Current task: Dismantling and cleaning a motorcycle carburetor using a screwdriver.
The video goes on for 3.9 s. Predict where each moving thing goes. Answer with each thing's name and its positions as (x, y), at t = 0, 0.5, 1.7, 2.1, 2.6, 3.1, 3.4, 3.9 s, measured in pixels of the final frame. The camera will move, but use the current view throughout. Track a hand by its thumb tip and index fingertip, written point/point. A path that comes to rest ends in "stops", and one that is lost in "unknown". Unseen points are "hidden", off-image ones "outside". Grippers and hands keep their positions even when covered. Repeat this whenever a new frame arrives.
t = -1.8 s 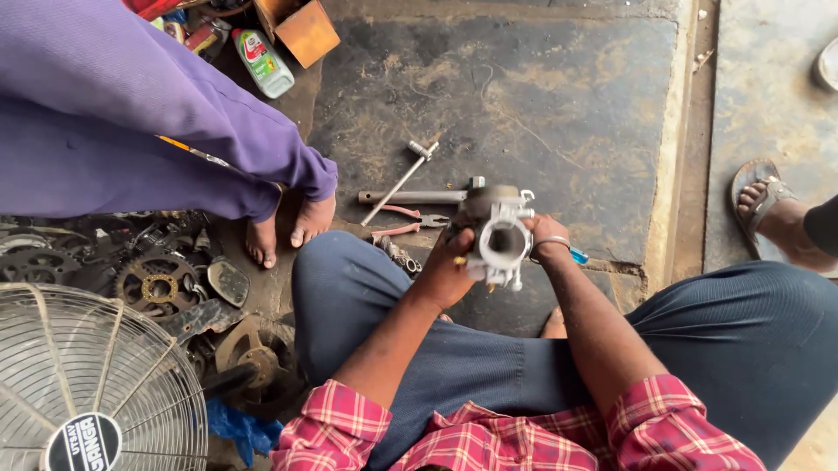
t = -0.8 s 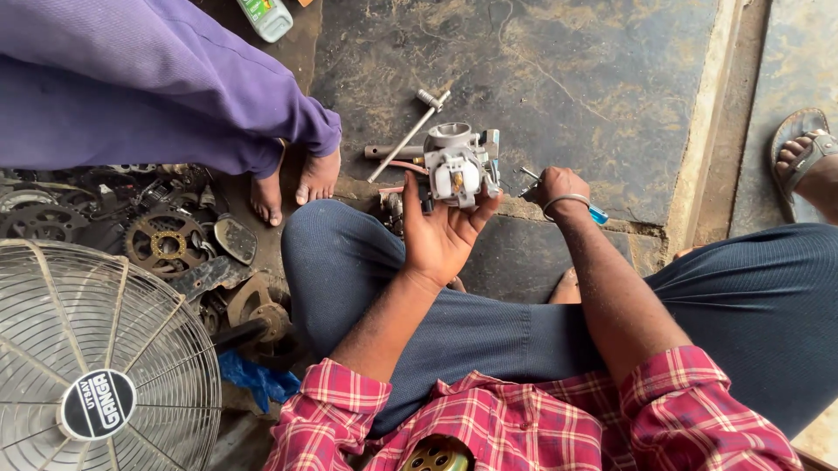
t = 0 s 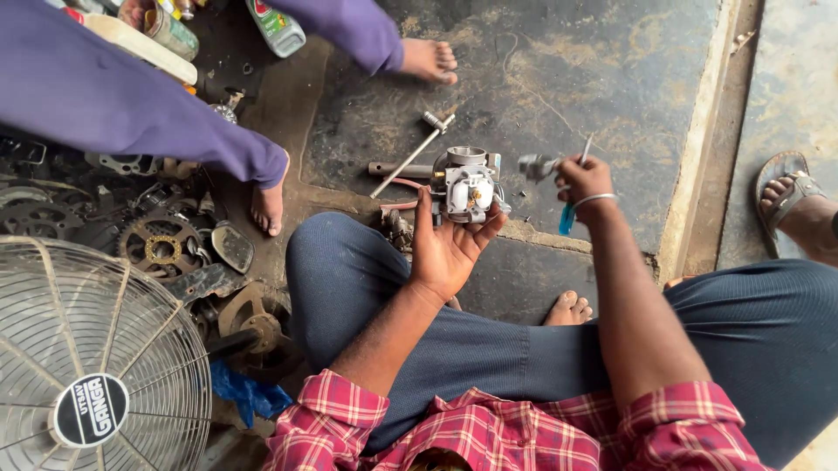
silver carburetor body with white float: (467, 186) (449, 184) (455, 191) (453, 196) (453, 195) (463, 194) stops
blue-handled screwdriver: (575, 186) (617, 141) (562, 225) (566, 186) (561, 202) (571, 227) (566, 228) (565, 223)
small metal float bowl: (538, 166) (564, 135) (537, 230) (537, 221) stops
left hand: (419, 189)/(480, 189) (405, 191)/(462, 185) (406, 195)/(461, 200) (404, 197)/(464, 202) (405, 198)/(468, 206) (415, 194)/(479, 212) (416, 193)/(479, 210) (419, 190)/(483, 203)
right hand: (561, 166)/(560, 165) (585, 130)/(589, 126) (528, 231)/(548, 222) (547, 170)/(567, 159) (549, 203)/(551, 195) (543, 218)/(546, 216) (540, 226)/(545, 218) (534, 222)/(545, 205)

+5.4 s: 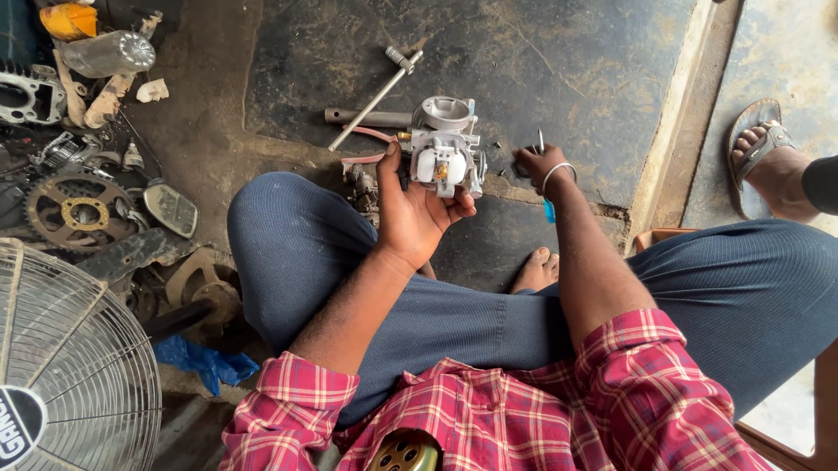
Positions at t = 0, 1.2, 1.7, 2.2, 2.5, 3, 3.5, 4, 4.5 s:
silver carburetor body with white float: (444, 147) (441, 154) (445, 159) (450, 153) (486, 146) (536, 174) (499, 213) (509, 221) (508, 218)
blue-handled screwdriver: (545, 177) hidden hidden (678, 400) (587, 222) (578, 197) (550, 220) (592, 215) (594, 205)
small metal float bowl: (525, 162) (560, 163) stops
left hand: (386, 148)/(460, 163) (390, 157)/(452, 168) (394, 160)/(457, 175) (398, 153)/(462, 169) (425, 148)/(503, 153) (483, 178)/(523, 189) (485, 186)/(498, 160) (493, 206)/(512, 167) (489, 213)/(507, 167)

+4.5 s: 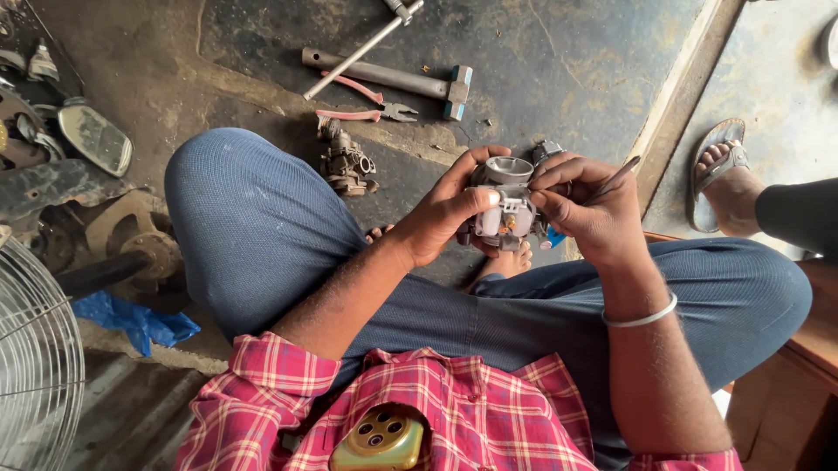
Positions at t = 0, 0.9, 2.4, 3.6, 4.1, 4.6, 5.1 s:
silver carburetor body with white float: (504, 203) (503, 199) (457, 144) (475, 185) (476, 182) (488, 179) (498, 143)
blue-handled screwdriver: (592, 201) (617, 193) (651, 168) (557, 225) (553, 225) (555, 225) (563, 199)
left hand: (491, 195)/(506, 152) (484, 183)/(505, 148) (406, 129)/(462, 120) (447, 152)/(474, 166) (447, 147)/(468, 159) (461, 152)/(482, 151) (473, 122)/(474, 106)
right hand: (538, 199)/(542, 186) (557, 173)/(569, 172) (683, 129)/(648, 102) (566, 192)/(542, 189) (555, 195)/(538, 193) (558, 194)/(545, 193) (554, 209)/(566, 168)

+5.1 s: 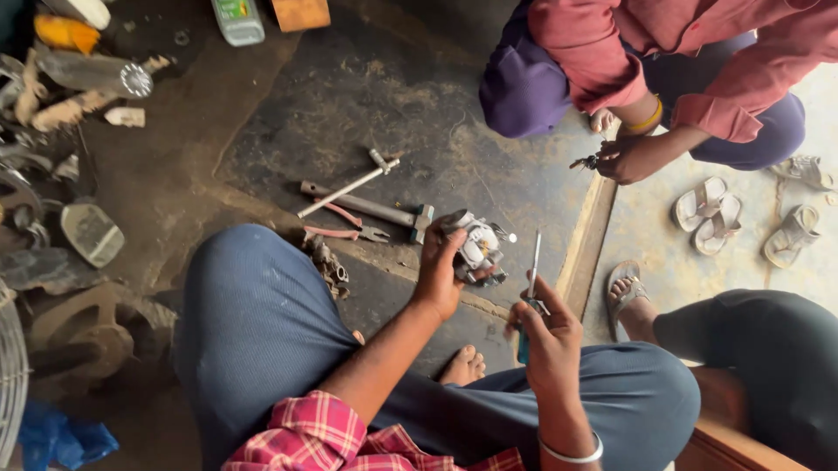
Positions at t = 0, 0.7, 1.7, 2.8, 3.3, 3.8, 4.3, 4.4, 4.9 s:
silver carburetor body with white float: (477, 249) (453, 236) (459, 235) (465, 235) (460, 234) (480, 291) (494, 308) (493, 311) (491, 316)
blue-handled screwdriver: (529, 298) (465, 312) (465, 310) (473, 312) (507, 318) (580, 293) (573, 303) (567, 307) (552, 317)
left hand: (458, 231)/(458, 219) (454, 228)/(433, 216) (470, 237)/(443, 212) (476, 241)/(450, 210) (467, 244)/(443, 207) (471, 300)/(472, 258) (479, 303)/(488, 271) (479, 305)/(488, 274) (481, 310)/(493, 280)
right hand: (522, 306)/(530, 273) (469, 300)/(457, 296) (469, 298)/(461, 296) (480, 298)/(471, 299) (502, 304)/(502, 305) (558, 285)/(555, 281) (534, 317)/(565, 301) (529, 320)/(563, 306) (514, 321)/(549, 315)

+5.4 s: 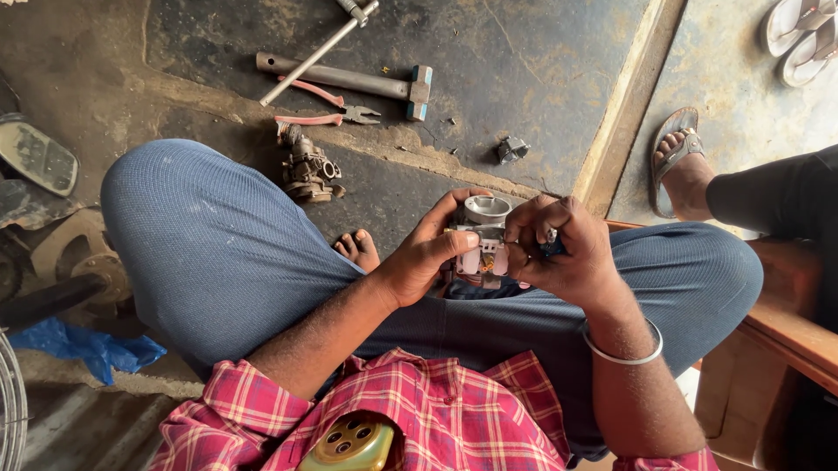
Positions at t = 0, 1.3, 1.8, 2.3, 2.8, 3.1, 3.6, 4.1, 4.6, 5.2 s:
silver carburetor body with white float: (483, 242) (483, 242) (478, 238) (484, 239) (483, 240) (483, 240) (484, 239) (482, 237) (484, 235) (414, 169)
blue-handled screwdriver: (550, 241) (550, 244) (548, 242) (558, 242) (553, 245) (552, 243) (551, 243) (548, 239) (575, 182) (503, 223)
left hand: (470, 237)/(486, 197) (469, 236)/(486, 198) (467, 234)/(485, 195) (470, 235)/(485, 198) (469, 234)/(485, 197) (469, 234)/(485, 197) (470, 234)/(484, 197) (467, 232)/(481, 193) (463, 229)/(477, 190) (419, 164)/(388, 137)
right hand: (508, 241)/(547, 235) (508, 238)/(552, 232) (503, 245)/(550, 230) (516, 236)/(559, 232) (511, 236)/(553, 232) (516, 234)/(555, 232) (514, 235)/(555, 229) (510, 230)/(550, 227) (547, 198)/(566, 180) (498, 209)/(494, 205)

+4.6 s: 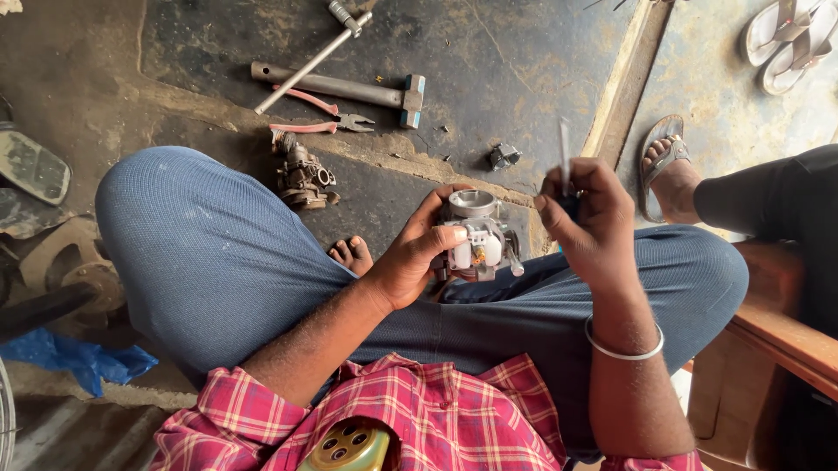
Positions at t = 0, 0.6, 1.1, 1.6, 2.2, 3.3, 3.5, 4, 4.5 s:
silver carburetor body with white float: (478, 235) (408, 171) (415, 188) (426, 216) (420, 207) (415, 220) (424, 212) (418, 191) (418, 186)
blue-handled screwdriver: (567, 183) (497, 224) (503, 221) (523, 193) (521, 191) (566, 207) (578, 212) (506, 207) (487, 199)
left hand: (457, 230)/(471, 191) (413, 166)/(382, 139) (413, 170)/(402, 153) (438, 186)/(421, 177) (429, 181)/(400, 166) (443, 202)/(404, 167) (447, 193)/(402, 151) (445, 179)/(393, 138) (450, 177)/(392, 132)
right hand: (540, 199)/(558, 181) (492, 210)/(488, 207) (504, 211)/(480, 190) (512, 209)/(543, 132) (507, 195)/(523, 142) unknown

